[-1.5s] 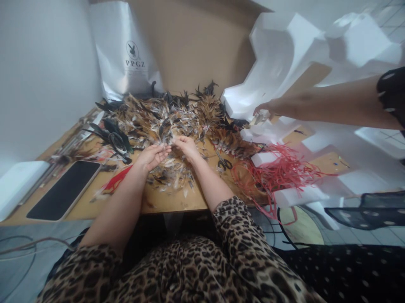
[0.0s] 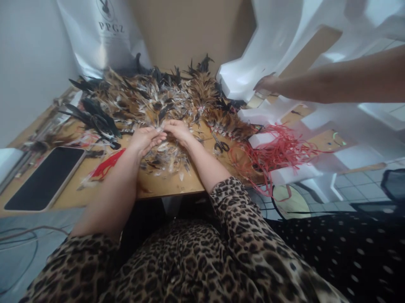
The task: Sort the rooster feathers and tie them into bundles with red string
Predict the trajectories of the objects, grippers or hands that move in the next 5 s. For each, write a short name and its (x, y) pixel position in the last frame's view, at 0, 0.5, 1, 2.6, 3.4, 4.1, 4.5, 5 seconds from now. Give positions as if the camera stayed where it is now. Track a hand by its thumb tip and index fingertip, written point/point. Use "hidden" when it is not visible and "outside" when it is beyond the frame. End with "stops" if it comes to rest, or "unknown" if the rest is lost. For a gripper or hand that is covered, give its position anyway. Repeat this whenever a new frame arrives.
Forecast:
bundle of brown and black rooster feathers: (159, 115) (156, 111) (154, 109) (177, 107) (142, 104) (148, 106) stops
left hand: (161, 130)/(162, 132) (158, 127)/(158, 129) (156, 126)/(158, 127) (179, 122)/(180, 125) (148, 117)/(150, 119) (152, 121)/(154, 122) stops
right hand: (161, 126)/(164, 128) (189, 105)/(183, 111) unknown

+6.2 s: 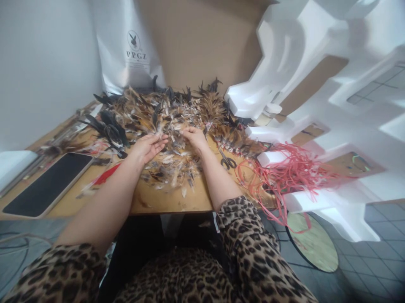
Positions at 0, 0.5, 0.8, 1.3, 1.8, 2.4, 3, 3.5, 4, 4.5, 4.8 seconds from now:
bundle of brown and black rooster feathers: (158, 120) (159, 122) (165, 123) (167, 125) stops
left hand: (161, 135)/(163, 135) (163, 136)/(163, 137) (165, 139)/(166, 140) (166, 139)/(166, 142) (167, 139)/(167, 141) (167, 142)/(167, 141) (166, 141)/(166, 139) (167, 139)/(168, 142) stops
right hand: (179, 133)/(183, 135) (175, 137)/(176, 138) (174, 138)/(173, 140) (170, 139)/(171, 142) (170, 137)/(172, 139) (170, 137)/(170, 139) (168, 134)/(170, 136) (170, 131)/(173, 134) (169, 131)/(172, 135) (168, 135)/(170, 138) (167, 135)/(170, 139)

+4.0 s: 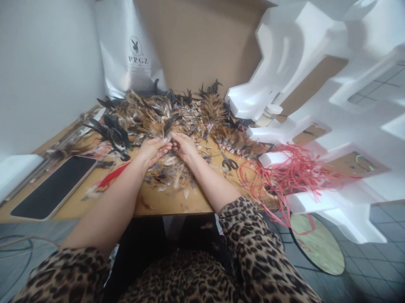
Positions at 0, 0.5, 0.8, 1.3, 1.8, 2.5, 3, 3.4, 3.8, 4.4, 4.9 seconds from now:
left hand: (168, 141)/(168, 143) (168, 142)/(168, 144) (169, 142)/(168, 145) (170, 141)/(170, 144) (173, 144)/(170, 147) (172, 144)/(172, 149) (171, 143)/(171, 149) (174, 145)/(171, 152) (173, 146)/(170, 153) (165, 141)/(164, 147) (168, 143)/(169, 148)
right hand: (171, 133)/(174, 137) (170, 137)/(172, 140) (169, 137)/(172, 141) (169, 137)/(174, 141) (168, 140)/(170, 142) (170, 137)/(172, 140) (170, 136)/(173, 138) (172, 136)/(174, 138) (185, 125)/(184, 127) (204, 121)/(203, 127) (168, 138)/(170, 143)

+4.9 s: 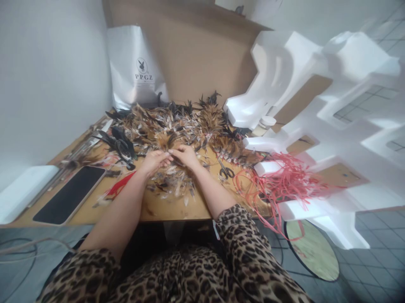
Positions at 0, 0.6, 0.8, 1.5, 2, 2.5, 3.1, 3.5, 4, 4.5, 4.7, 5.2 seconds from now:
right hand: (170, 150)/(172, 153) (170, 151)/(172, 156) (168, 154)/(174, 160) (170, 153)/(178, 158) (172, 147)/(174, 148) (174, 147)/(175, 148) (176, 146)/(176, 148) (175, 147)/(175, 154) (171, 150)/(175, 153) (171, 150)/(174, 152) (171, 150)/(174, 153) (167, 158)/(168, 152)

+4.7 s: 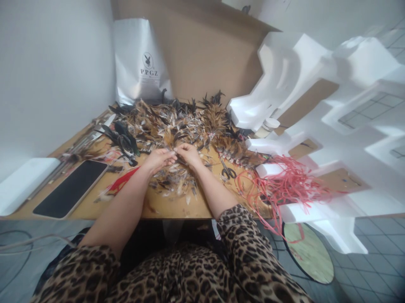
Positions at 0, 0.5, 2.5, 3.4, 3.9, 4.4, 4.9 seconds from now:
bundle of brown and black rooster feathers: (173, 139) (171, 139) (172, 143) hidden hidden hidden (150, 131)
red string: hidden hidden (122, 179) (125, 171) (130, 170) (138, 157) (152, 154)
right hand: (174, 148)/(178, 151) (171, 155)/(172, 150) (142, 163)/(138, 162) (121, 163)/(122, 165) (126, 160)/(125, 161) (144, 150)/(143, 150) (162, 145)/(164, 146)

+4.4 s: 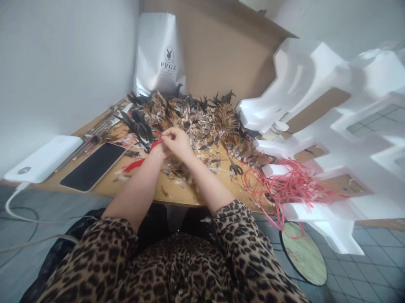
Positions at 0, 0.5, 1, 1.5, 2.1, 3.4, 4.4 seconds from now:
bundle of brown and black rooster feathers: hidden (168, 120) (174, 121) (176, 122) (172, 121) (167, 116) (180, 127)
red string: (157, 143) (168, 142) (175, 144) (178, 141) (173, 142) (161, 141) (193, 156)
right hand: (164, 137)/(162, 137) (179, 135)/(180, 136) (182, 135)/(183, 136) (196, 133)/(196, 133) (218, 130)/(219, 136) (157, 128)/(159, 125) (195, 159)/(194, 158)

